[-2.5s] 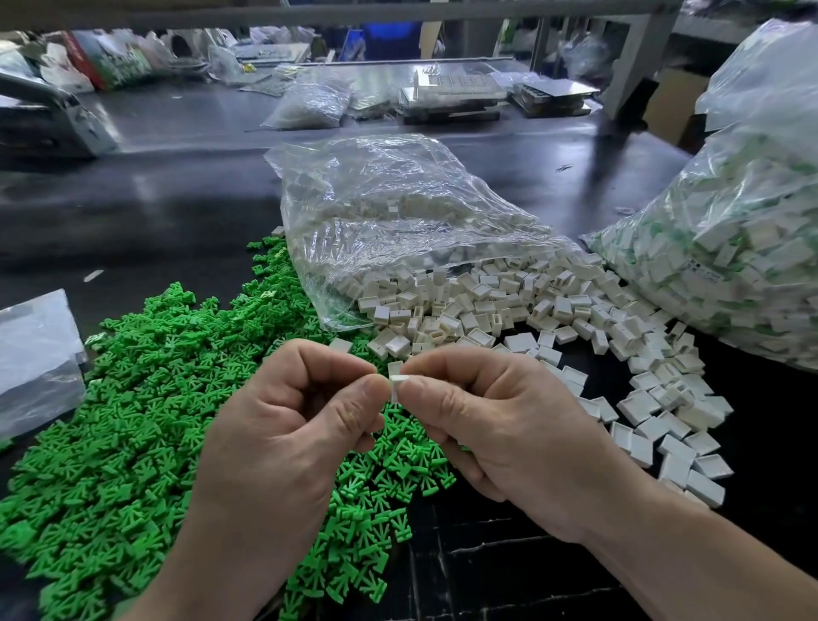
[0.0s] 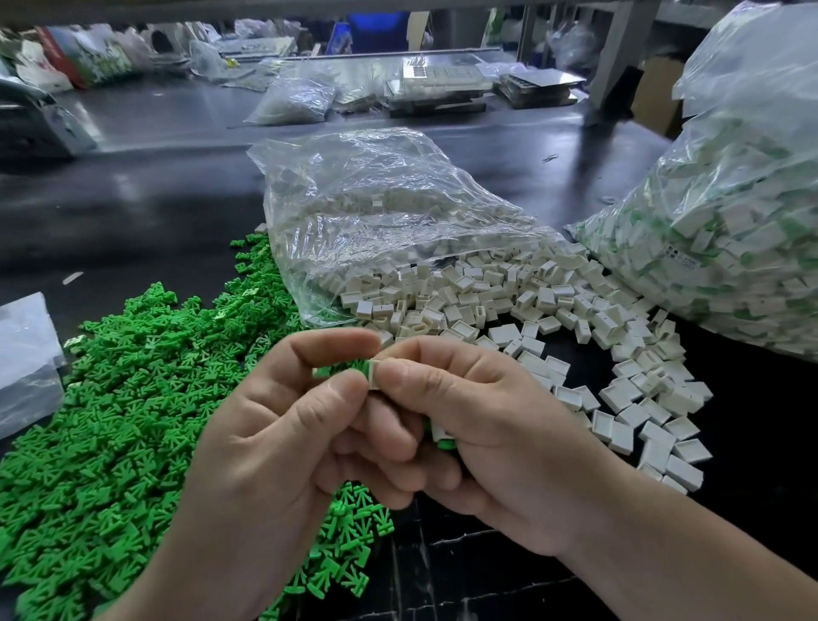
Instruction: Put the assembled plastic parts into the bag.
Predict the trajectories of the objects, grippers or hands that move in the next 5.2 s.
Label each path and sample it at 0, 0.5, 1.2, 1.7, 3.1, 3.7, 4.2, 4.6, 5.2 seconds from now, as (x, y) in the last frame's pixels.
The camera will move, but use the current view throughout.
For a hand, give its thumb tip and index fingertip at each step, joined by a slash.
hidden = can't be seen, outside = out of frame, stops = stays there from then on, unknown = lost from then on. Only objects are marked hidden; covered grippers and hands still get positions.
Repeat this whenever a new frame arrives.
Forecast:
handful of assembled green and white parts: (442, 435) (443, 430) (433, 450) (435, 447) (453, 399) (448, 397) (437, 426) (437, 420) (450, 410)
white plastic housing: (374, 374) (380, 381) (371, 414) (376, 415) (426, 365) (435, 377) hidden hidden hidden
green plastic clip: (364, 370) (371, 381) hidden hidden (414, 368) (422, 387) hidden hidden hidden
white plastic housing: (316, 343) (316, 343) (316, 343) (316, 343) hidden hidden (345, 370) (382, 377) (396, 382)
left hand: (375, 399)/(392, 389) (377, 396)/(365, 367) (370, 425)/(389, 390) (368, 416)/(385, 393) (361, 372)/(348, 301) (323, 398)/(340, 362) (361, 385)/(358, 332) (392, 408)/(373, 330) (332, 412)/(318, 400)
right hand: (384, 370)/(381, 409) (383, 382)/(379, 400) (372, 405)/(383, 434) (371, 405)/(385, 436) (419, 367)/(419, 359) (406, 359)/(405, 375) (377, 394)/(363, 390) (380, 377)/(388, 393) (388, 384)/(381, 368)

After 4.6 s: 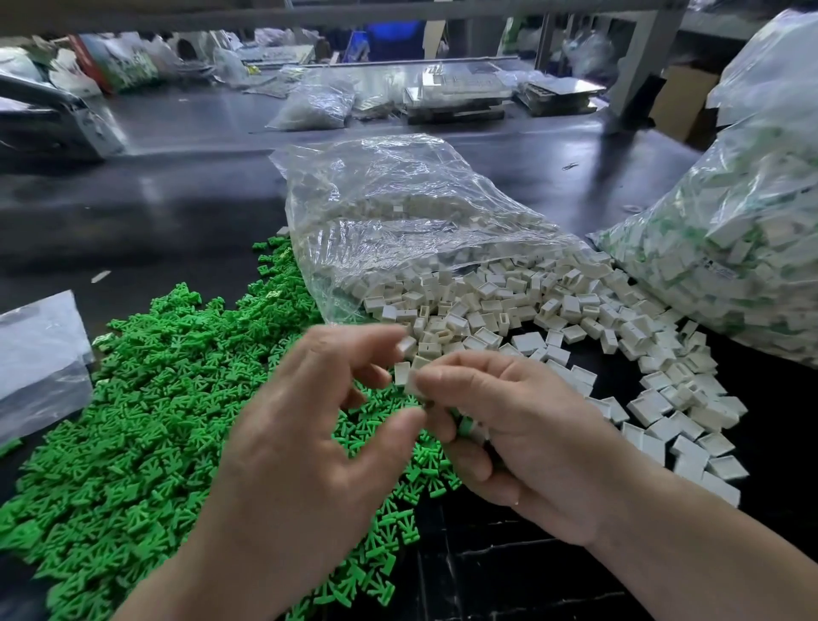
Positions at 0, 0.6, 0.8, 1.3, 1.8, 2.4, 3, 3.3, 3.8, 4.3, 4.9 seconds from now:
handful of assembled green and white parts: (470, 428) (482, 418) (483, 418) (477, 422) (470, 429) (469, 434) (469, 441) (474, 448) (471, 449) (474, 431) (463, 434)
white plastic housing: (415, 383) (428, 389) (430, 382) (422, 379) (413, 383) (413, 387) (410, 403) (409, 408) (411, 392) (413, 373) (424, 397)
green plastic clip: hidden hidden hidden (354, 409) (380, 388) (403, 386) (400, 403) (401, 408) (402, 390) (403, 371) hidden
left hand: (426, 414)/(406, 336) (358, 417)/(343, 403) (379, 429)/(365, 403) (368, 421)/(371, 408) (390, 425)/(376, 384) (395, 397)/(395, 384) (400, 391)/(423, 369) (403, 395)/(442, 381) (412, 403)/(433, 374) (416, 388)/(420, 356) (429, 418)/(421, 390)
right hand: (413, 382)/(419, 399) (419, 390)/(412, 374) (419, 396)/(414, 381) (416, 383)/(413, 390) (416, 388)/(422, 405) (404, 386)/(413, 410) (415, 400)/(407, 423) (413, 408)/(390, 422) (414, 401)/(381, 408) (416, 373)/(413, 413) (403, 384)/(420, 424)

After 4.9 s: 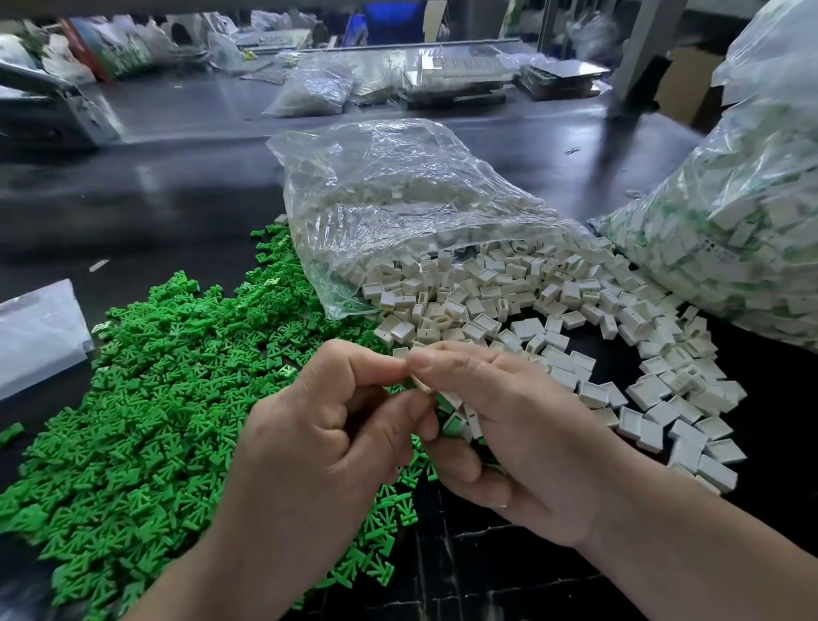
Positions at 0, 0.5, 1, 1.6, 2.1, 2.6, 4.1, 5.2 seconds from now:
handful of assembled green and white parts: (460, 417) (490, 377) (477, 406) (479, 393) (486, 391) (475, 400) (459, 424) (458, 423)
white plastic housing: hidden (348, 383) (350, 359) (434, 351) (436, 355) (422, 356) (403, 379) (404, 379)
left hand: (426, 401)/(417, 373) (351, 387)/(327, 353) (365, 368)/(370, 341) (374, 391)/(347, 379) (359, 408)/(367, 395) (363, 411)/(354, 414) (375, 377)/(377, 378) (391, 369)/(428, 352)
right hand: (400, 368)/(417, 408) (445, 337)/(447, 338) (415, 378)/(411, 367) (429, 351)/(433, 348) (431, 366)/(418, 354) (420, 371)/(416, 366) (400, 373)/(400, 397) (410, 369)/(373, 385)

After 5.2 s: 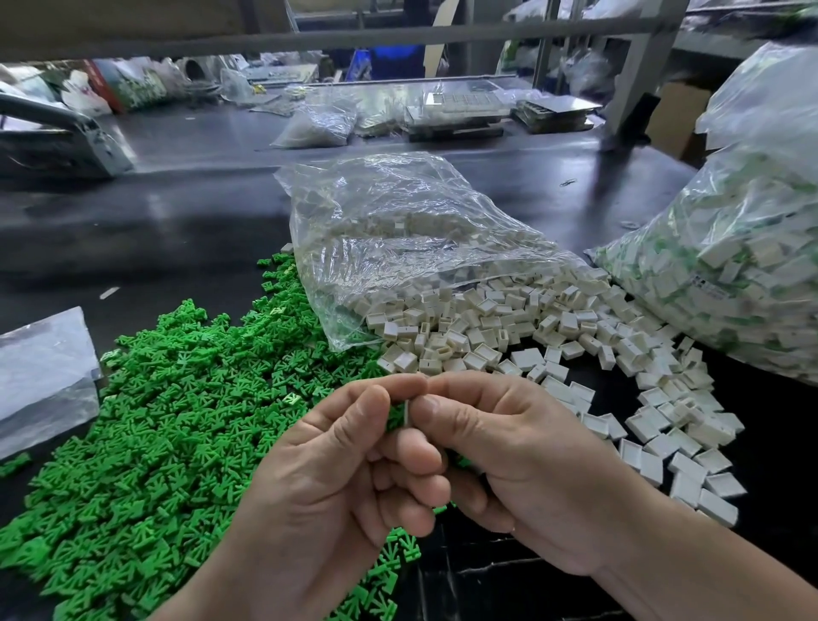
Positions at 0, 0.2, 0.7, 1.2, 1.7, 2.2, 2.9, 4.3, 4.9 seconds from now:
handful of assembled green and white parts: (460, 458) (460, 460) (459, 465) (500, 413) (514, 388) (491, 433) (486, 429) (481, 432) (477, 443)
white plastic housing: (408, 414) (402, 421) (435, 395) (467, 368) hidden hidden hidden hidden hidden
green plastic clip: (396, 414) (397, 421) (427, 393) (455, 367) hidden hidden hidden hidden hidden
white plastic housing: (404, 391) (404, 391) (404, 391) (404, 391) (406, 394) (409, 396) (432, 400) (427, 396) (421, 399)
green plastic clip: hidden hidden hidden hidden hidden hidden hidden (370, 393) (405, 406)
left hand: (396, 408)/(431, 388) (409, 417)/(428, 396) (412, 420)/(422, 397) (371, 386)/(386, 366) (404, 433)/(405, 413) (418, 408)/(407, 361) (416, 462)/(375, 401) (389, 406)/(383, 398) (392, 415)/(400, 418)
right hand: (414, 405)/(377, 419) (408, 412)/(380, 429) (408, 411)/(386, 437) (456, 366)/(462, 402) (485, 346)/(490, 366) (444, 420)/(430, 402) (435, 402)/(436, 411) (430, 400)/(439, 413) (419, 393)/(420, 404)

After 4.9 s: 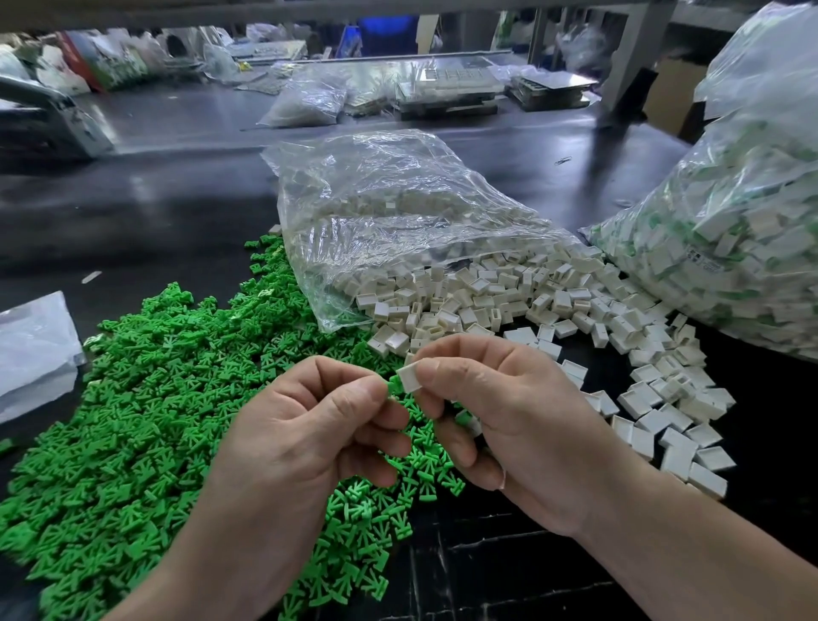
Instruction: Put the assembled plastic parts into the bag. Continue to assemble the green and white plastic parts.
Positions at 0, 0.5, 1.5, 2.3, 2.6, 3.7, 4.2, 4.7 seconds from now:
handful of assembled green and white parts: (468, 421) (467, 427) (459, 433) (451, 436) (496, 393) (726, 175) hidden hidden
white plastic housing: (410, 378) (409, 381) (402, 383) (398, 385) (392, 389) (721, 102) hidden hidden
green plastic clip: (394, 384) (389, 385) (386, 384) hidden hidden (699, 109) hidden hidden
left hand: (381, 394)/(389, 396) (377, 381)/(400, 381) (388, 380)/(421, 362) (402, 387)/(414, 364) (397, 387)/(408, 369) (437, 416)/(423, 395) unknown
right hand: (409, 372)/(410, 383) (409, 372)/(407, 397) (410, 386)/(401, 418) (403, 371)/(385, 396) (399, 380)/(367, 400) (713, 122)/(691, 181) unknown

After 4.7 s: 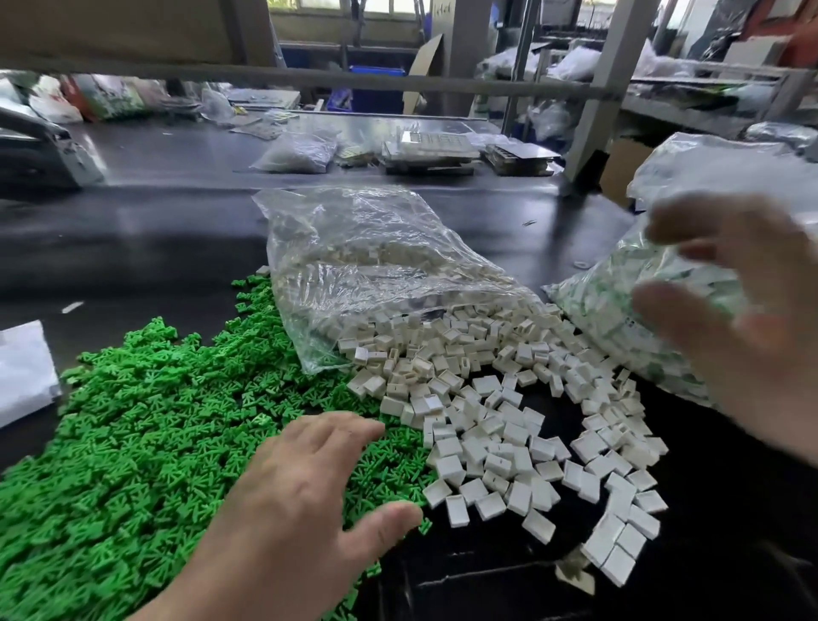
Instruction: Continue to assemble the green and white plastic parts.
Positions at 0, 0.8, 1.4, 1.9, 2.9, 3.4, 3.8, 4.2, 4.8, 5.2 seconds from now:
white plastic housing: hidden hidden hidden hidden (371, 434) (380, 423) (387, 413) (385, 418) (386, 441) (382, 428)
green plastic clip: hidden hidden hidden hidden (349, 431) (364, 421) (364, 423) (365, 425) (367, 428) (366, 419)
left hand: (429, 519)/(402, 411) (382, 473)/(375, 431) (320, 453)/(307, 415) (319, 456)/(313, 418) (341, 412)/(346, 378) (360, 429)/(384, 410) (351, 424)/(352, 386) (345, 413)/(346, 399) (359, 426)/(362, 414) (354, 423)/(356, 410)
right hand: (598, 393)/(596, 302) (418, 467)/(429, 426) (415, 451)/(421, 416) (415, 427)/(418, 421) (356, 419)/(352, 431) (353, 427)/(349, 433) (386, 418)/(370, 405) (375, 431)/(378, 429) (367, 450)/(342, 415) (379, 426)/(361, 433)

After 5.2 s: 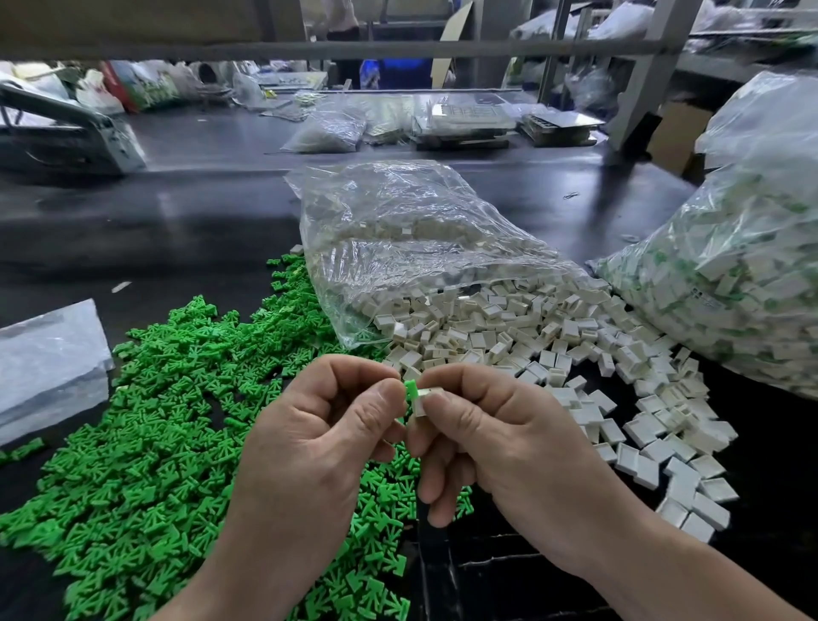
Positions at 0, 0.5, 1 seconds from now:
left hand: (398, 395)/(399, 382) (415, 399)/(408, 391) (412, 410)/(415, 396)

